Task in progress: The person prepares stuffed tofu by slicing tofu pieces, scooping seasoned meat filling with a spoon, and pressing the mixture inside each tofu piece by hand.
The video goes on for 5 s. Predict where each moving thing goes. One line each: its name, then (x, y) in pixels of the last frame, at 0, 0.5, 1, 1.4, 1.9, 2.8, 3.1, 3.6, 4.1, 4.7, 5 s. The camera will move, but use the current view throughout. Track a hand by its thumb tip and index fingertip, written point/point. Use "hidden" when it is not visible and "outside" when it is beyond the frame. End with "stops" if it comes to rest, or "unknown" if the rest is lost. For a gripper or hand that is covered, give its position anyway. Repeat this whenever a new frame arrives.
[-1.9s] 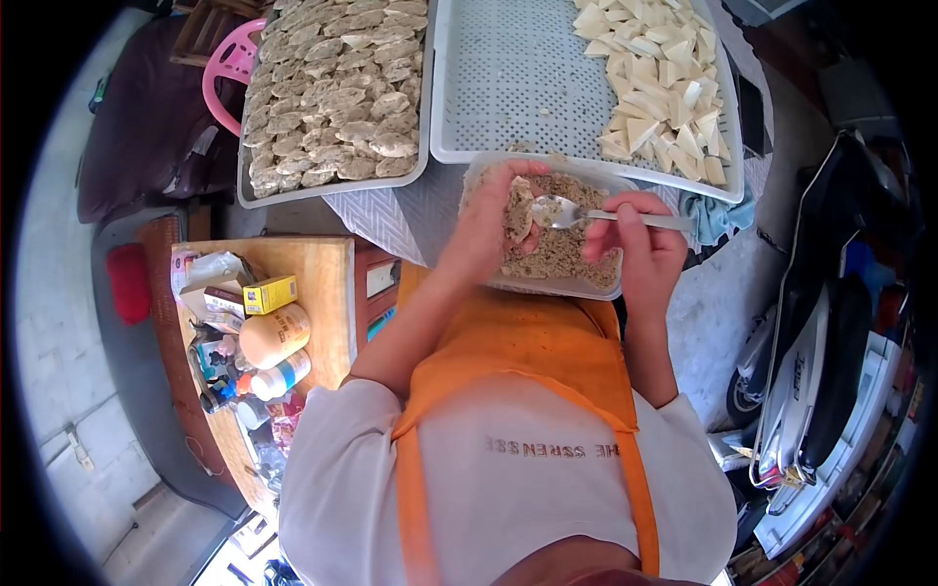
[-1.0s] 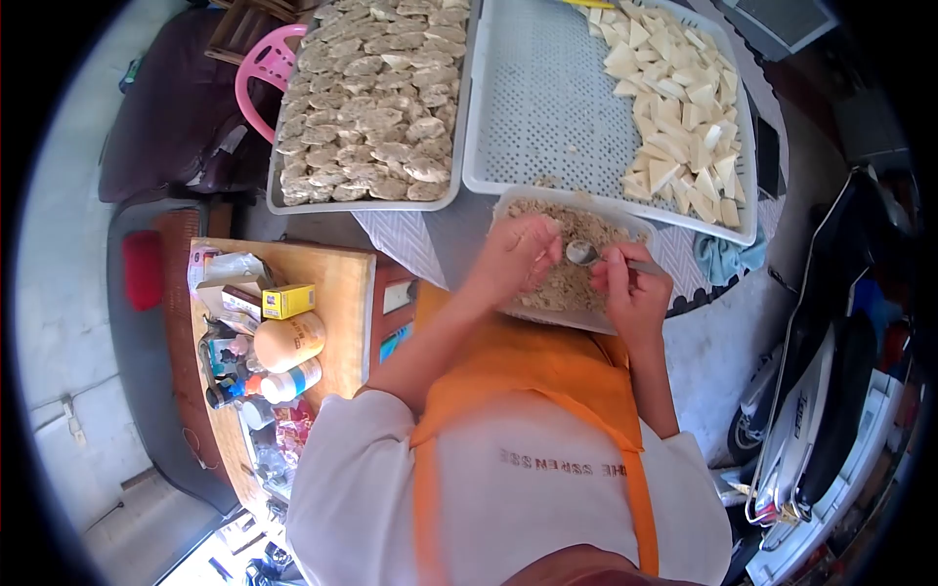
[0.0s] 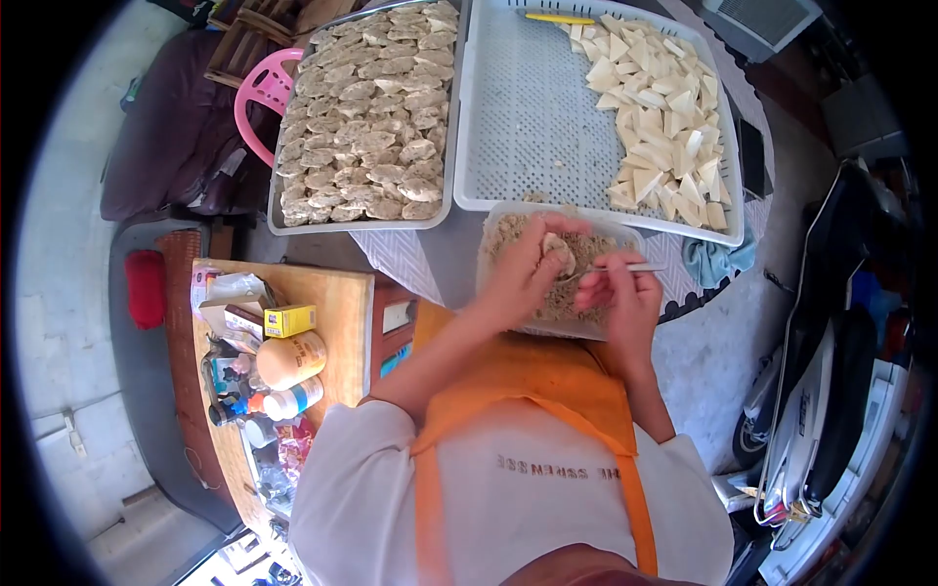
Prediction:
stuffed tofu piece: (557, 255) (526, 248) (519, 255) (520, 271) (521, 270) (398, 19) hidden hidden hidden hidden hidden
pale tofu piece: (602, 75) (602, 75) (602, 75) (602, 75) (602, 75) (602, 75) (602, 75) (602, 75) (581, 87) (547, 127) (541, 126)
left hand: (565, 250)/(568, 228) (527, 218)/(549, 219) (518, 212)/(531, 243) (524, 222)/(537, 263) (522, 232)/(529, 269) (404, 23)/(397, 17) (408, 27)/(406, 26) (588, 64)/(581, 55) (571, 84)/(570, 77) (550, 125)/(551, 116) (546, 117)/(549, 114)
right hand: (614, 258)/(598, 262) (632, 255)/(620, 253) (621, 256)/(611, 254) (618, 259)/(608, 258) (616, 262)/(607, 261) (604, 261)/(602, 259) (603, 263)/(601, 260) (604, 262)/(601, 261) (601, 264)/(599, 265) (599, 265)/(597, 265) (593, 266)/(595, 265)

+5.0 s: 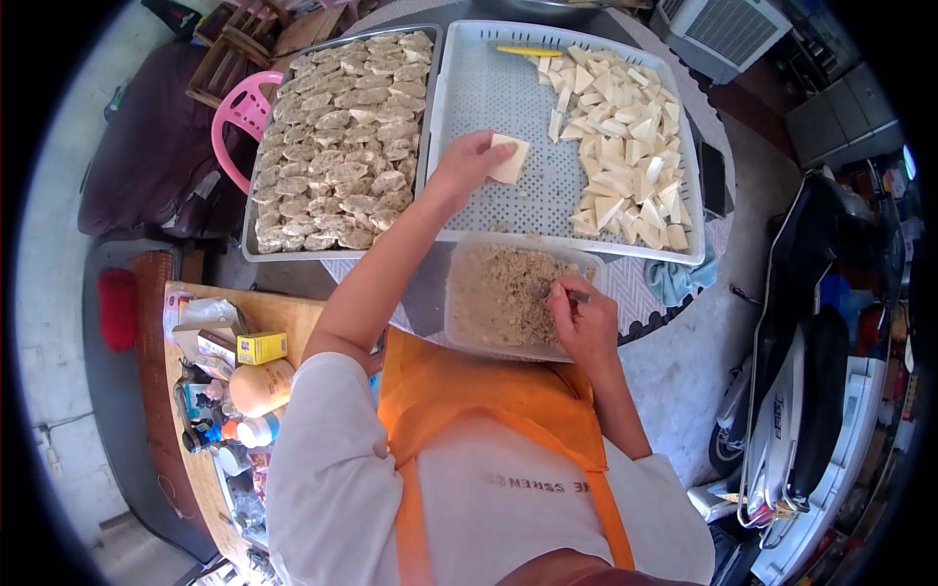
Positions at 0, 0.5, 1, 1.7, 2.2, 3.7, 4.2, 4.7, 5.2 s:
metal spoon: (558, 290) (525, 302) (543, 317) stops
yellow-handled scraper knife: (525, 62) (525, 62) (525, 62) (497, 32) (500, 136) (498, 154) (525, 78) (462, 47) (441, 47)
pale tofu piece: (507, 158) (489, 162) (487, 164) stops
left hand: (512, 150)/(515, 146) (492, 160)/(500, 149) (484, 157)/(498, 151) (478, 165)/(490, 147) (477, 162)/(488, 143) (480, 164)/(492, 148) (478, 164)/(488, 151) (483, 162)/(485, 153) (484, 159)/(490, 146)
right hand: (557, 291)/(559, 290) (537, 323)/(530, 315) (588, 160)/(578, 155) (515, 32)/(515, 26) (511, 146)/(528, 148) (515, 152)/(528, 147) (539, 68)/(550, 78) (461, 34)/(482, 34) (435, 63)/(456, 47)

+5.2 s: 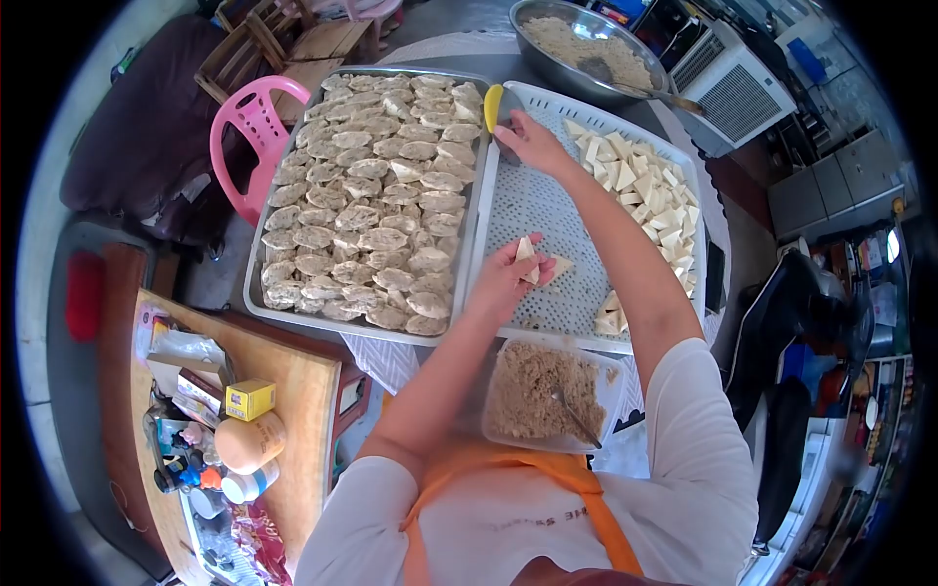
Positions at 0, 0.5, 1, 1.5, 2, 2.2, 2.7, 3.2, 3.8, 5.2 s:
metal spoon: (576, 418) (576, 418) (576, 418) (576, 407) (586, 419) (580, 420) (561, 379) (608, 404) (594, 419) (621, 409)
pale tofu piece: (528, 259) (526, 254) (532, 274) (544, 368) (555, 370) (559, 379) (538, 381) (552, 382) (565, 388) (542, 392)
left hand: (535, 256)/(539, 239) (527, 253)/(537, 244) (535, 270)/(546, 254) (547, 363)/(557, 344) (556, 371)/(572, 340) (558, 379)/(579, 358) (543, 379)/(555, 363) (545, 388)/(571, 368) (571, 392)/(584, 381) (554, 371)/(563, 382)
right hand: (495, 132)/(513, 114) (537, 177)/(542, 155) (609, 403)/(595, 392) (579, 421)/(585, 418) (585, 429)/(593, 427) (577, 429)/(584, 427) (564, 380)/(554, 382) (623, 396)/(603, 403) (587, 422)/(592, 414) (641, 398)/(622, 407)

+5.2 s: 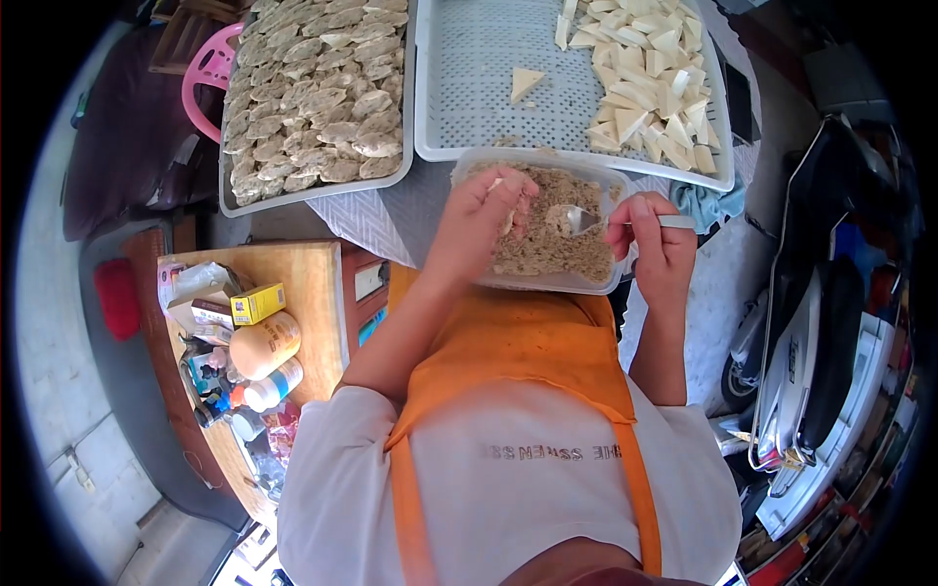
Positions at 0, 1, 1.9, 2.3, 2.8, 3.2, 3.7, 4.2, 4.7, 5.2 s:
metal spoon: (616, 221) (595, 217) (594, 233) (594, 236) (583, 228) (609, 219) (602, 221) (585, 224) stops
pale tofu piece: (504, 205) hidden hidden hidden hidden (549, 199) (530, 196) (527, 203) (524, 210) (521, 211)
left hand: (511, 176)/(532, 193) (507, 174)/(504, 216) (534, 176)/(530, 219) (513, 159)/(522, 211) (506, 160)/(516, 210) (550, 194)/(555, 174) (537, 179)/(552, 190) (537, 180)/(543, 217) (519, 165)/(543, 200) (516, 165)/(532, 196)
right hand: (637, 201)/(616, 217) (609, 210)/(595, 226) (580, 225)/(583, 232) (579, 227)/(583, 235) (584, 224)/(577, 232) (636, 202)/(612, 213) (617, 209)/(600, 219) (587, 216)/(583, 224) (587, 219)/(583, 227) (595, 218)/(586, 230)

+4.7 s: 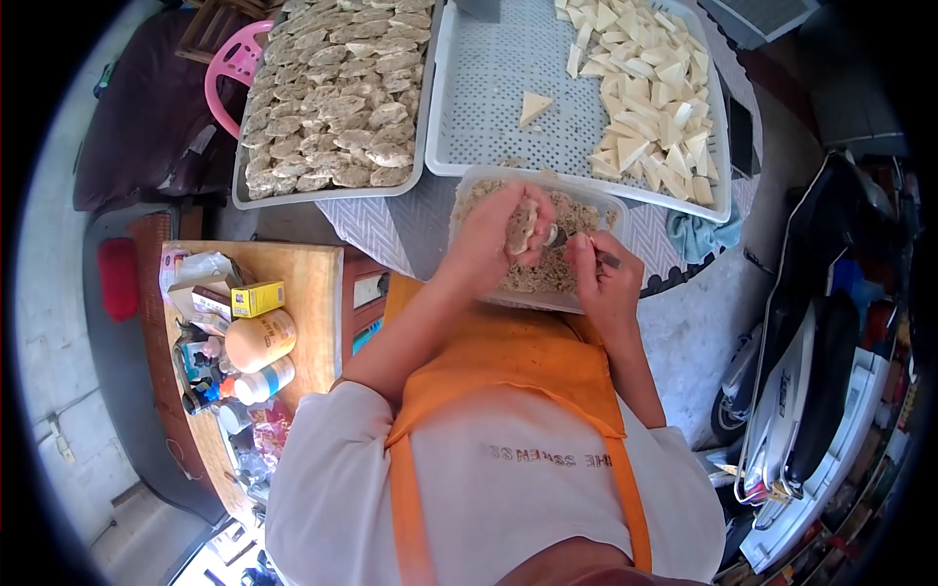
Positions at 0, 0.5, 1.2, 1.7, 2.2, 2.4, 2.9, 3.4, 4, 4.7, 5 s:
metal spoon: (577, 246) (580, 246) (605, 247) (582, 246) (570, 245) (570, 241) (568, 231) (575, 234) (604, 240) (556, 254) (580, 227)
pale tofu piece: (522, 226) (519, 226) (518, 214) (516, 238) (407, 87) (365, 18) outside hidden hidden hidden hidden
tofu triangle: (535, 105) (535, 105) (535, 105) (535, 105) (535, 105) (535, 105) (535, 105) (535, 105) (509, 161) (525, 206) (515, 211)
left hand: (520, 183)/(541, 217) (518, 182)/(531, 213) (521, 192)/(543, 190) (525, 197)/(524, 240) (412, 82)/(420, 110) (380, 19)/(373, 14) outside (517, 38)/(511, 34) (516, 151)/(534, 136) (526, 203)/(552, 183) (513, 202)/(535, 179)
right hand: (582, 239)/(577, 247) (589, 239)/(580, 249) (623, 239)/(605, 247) (589, 239)/(583, 248) (571, 240)/(573, 249) (570, 240)/(574, 247) (574, 234)/(574, 238) (577, 236)/(580, 240) (612, 242)/(602, 245) (553, 261)/(555, 254) (593, 226)/(574, 233)

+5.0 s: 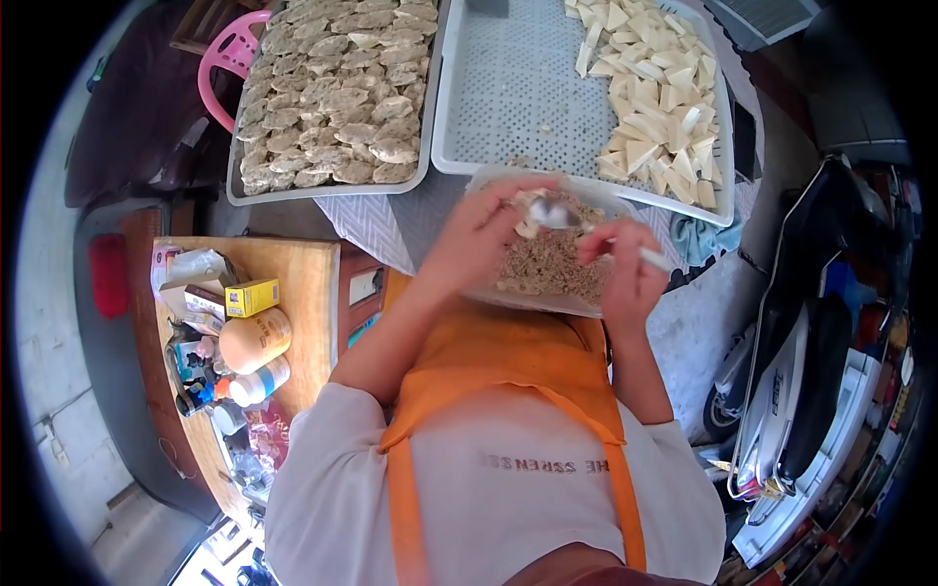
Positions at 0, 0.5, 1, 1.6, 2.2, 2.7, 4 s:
metal spoon: (595, 233) (569, 236) (593, 222) (580, 235) (594, 245) (596, 248) (619, 251)
tofu triangle: (528, 214) (510, 200) (557, 224) (520, 219) hidden hidden (536, 226)
left hand: (527, 206)/(550, 182) (508, 207)/(533, 179) (555, 226)/(569, 213) (511, 188)/(539, 196) (517, 191)/(512, 240) (523, 191)/(518, 240) (541, 196)/(562, 201)
right hand: (608, 233)/(589, 239) (570, 222)/(554, 237) (581, 212)/(574, 223) (605, 227)/(585, 233) (610, 236)/(594, 242) (607, 239)/(594, 245) (645, 232)/(622, 241)

